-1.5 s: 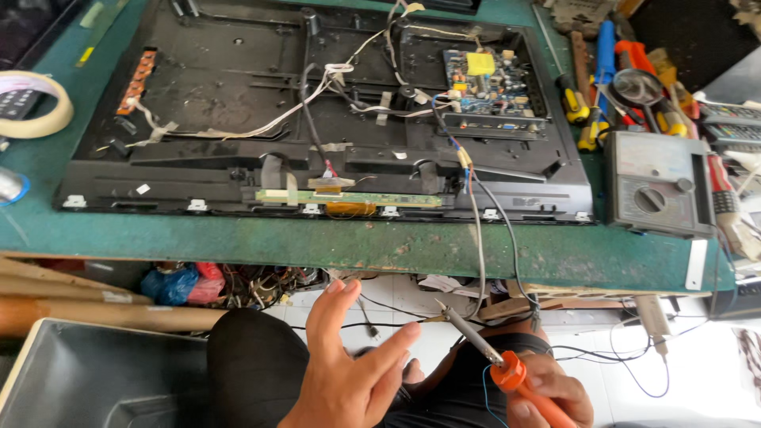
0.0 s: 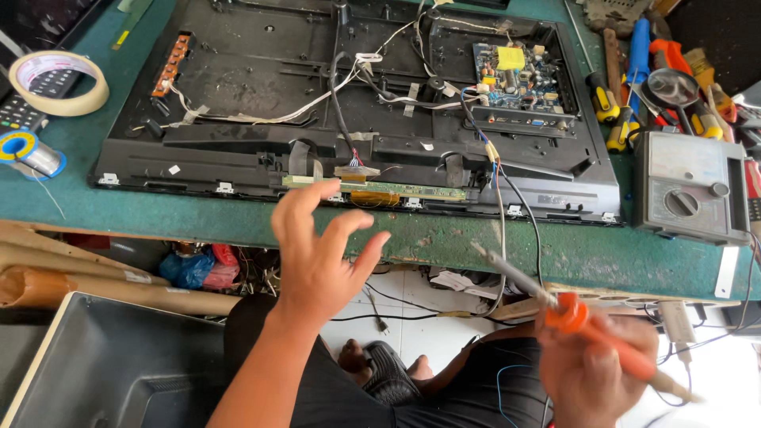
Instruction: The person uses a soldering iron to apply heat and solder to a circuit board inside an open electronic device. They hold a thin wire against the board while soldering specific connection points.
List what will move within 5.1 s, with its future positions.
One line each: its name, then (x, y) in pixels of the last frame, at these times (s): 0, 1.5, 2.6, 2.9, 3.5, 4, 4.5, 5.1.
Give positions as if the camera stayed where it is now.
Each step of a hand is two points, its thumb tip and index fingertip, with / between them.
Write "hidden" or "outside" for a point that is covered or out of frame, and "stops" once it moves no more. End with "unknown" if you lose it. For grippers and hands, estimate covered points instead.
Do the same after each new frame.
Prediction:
orange-handled soldering iron: (573, 316) (485, 226) (479, 226) stops
left hand: (384, 229)/(365, 224) (374, 191)/(382, 199) (376, 187)/(378, 201) (379, 187)/(379, 199) (370, 188)/(374, 200) (369, 187)/(373, 198) (367, 189)/(371, 197) (363, 198)/(368, 201)
right hand: (600, 355)/(604, 327) (496, 232)/(503, 226) (487, 234)/(492, 226) stops

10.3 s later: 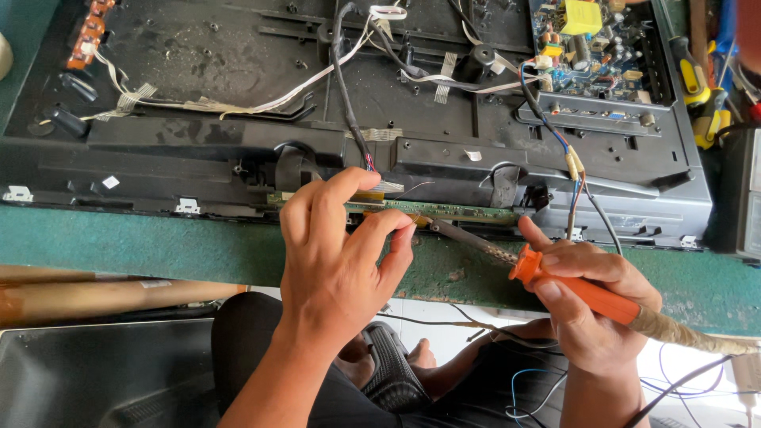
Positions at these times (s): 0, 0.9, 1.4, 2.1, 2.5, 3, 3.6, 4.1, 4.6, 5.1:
right hand: (548, 284)/(553, 267) (550, 283)/(554, 267) (553, 285)/(557, 269) (558, 283)/(565, 272) (563, 288)/(567, 273) (562, 283)/(563, 272) stops

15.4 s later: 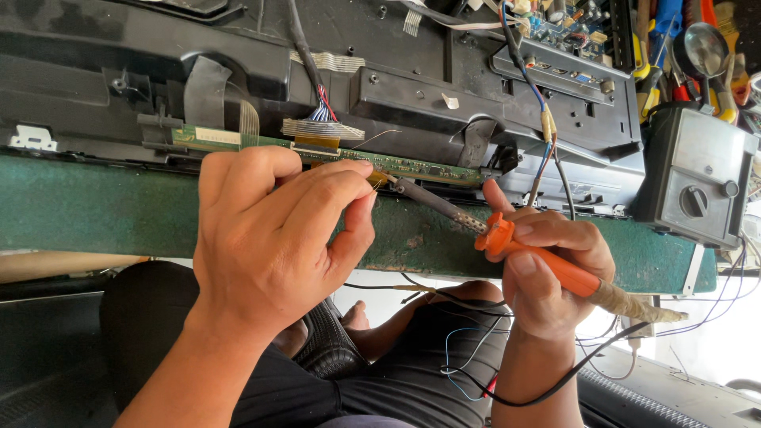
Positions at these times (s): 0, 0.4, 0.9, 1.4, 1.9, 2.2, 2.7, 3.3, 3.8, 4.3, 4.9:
left hand: (352, 175)/(358, 190) (358, 178)/(358, 186) (357, 177)/(359, 181) (359, 178)/(360, 183) (362, 181)/(359, 181) (363, 179)/(359, 179) (362, 180)/(359, 179) (364, 178)/(361, 178) (361, 179)/(362, 179) (364, 181)/(362, 180) (345, 196)/(349, 196)

